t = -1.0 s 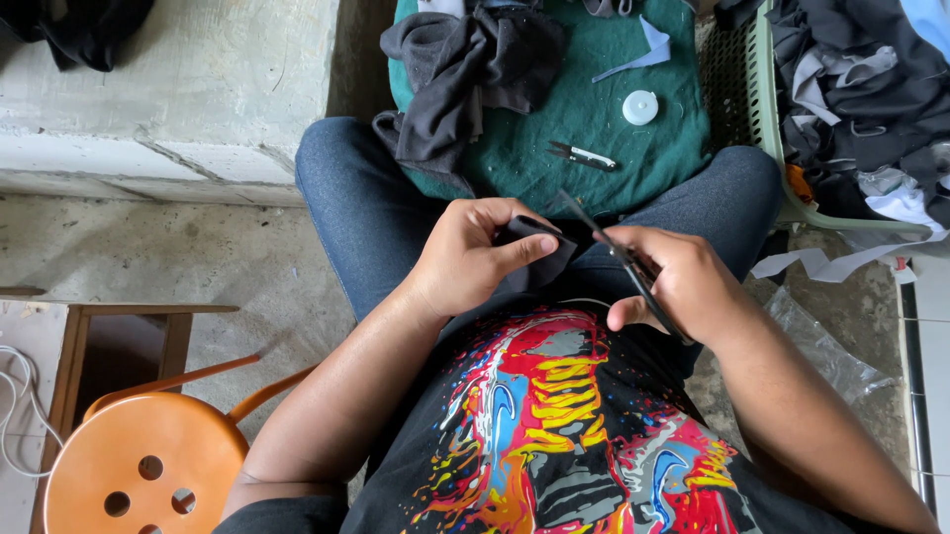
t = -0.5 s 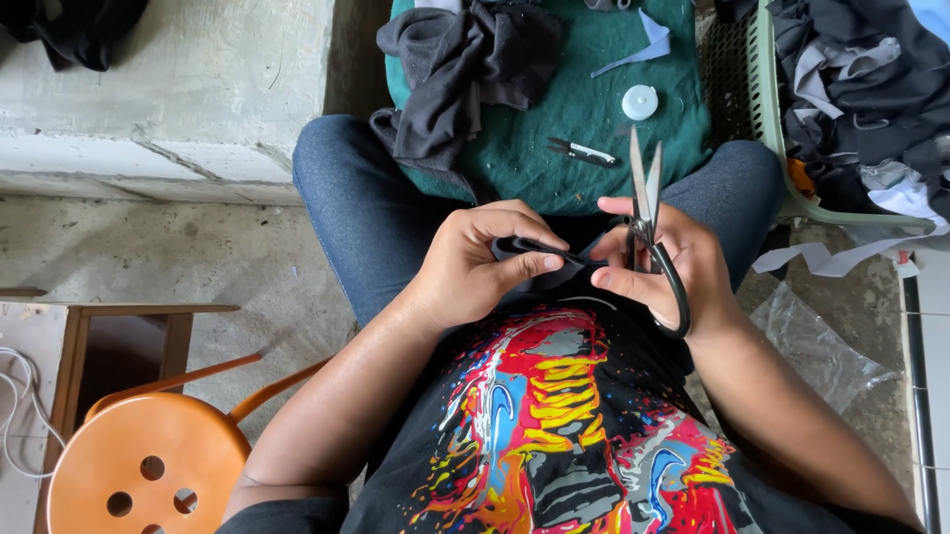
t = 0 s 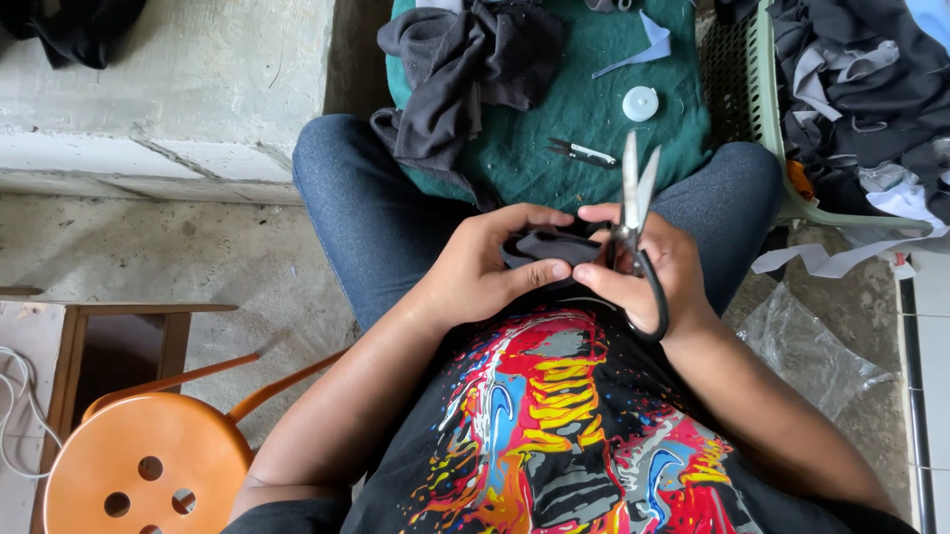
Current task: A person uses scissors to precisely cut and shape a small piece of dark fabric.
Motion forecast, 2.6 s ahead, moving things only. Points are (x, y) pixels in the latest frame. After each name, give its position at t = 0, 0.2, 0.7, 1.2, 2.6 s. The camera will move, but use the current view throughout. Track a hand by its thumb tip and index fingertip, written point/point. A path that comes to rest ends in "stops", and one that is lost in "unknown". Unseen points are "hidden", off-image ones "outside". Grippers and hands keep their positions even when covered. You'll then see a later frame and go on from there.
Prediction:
black-handled scissors: (634, 237) (660, 217) (613, 226) (617, 234) (671, 153)
small dark fabric piece: (555, 249) (563, 249) (533, 213) (538, 218) (564, 208)
left hand: (572, 269)/(569, 228) (546, 266)/(543, 267) (532, 213)/(556, 212) (513, 225)/(555, 237) (535, 201)/(542, 160)
right hand: (578, 273)/(588, 214) (603, 247)/(610, 198) (562, 258)/(584, 200) (560, 267)/(588, 188) (593, 193)/(671, 93)

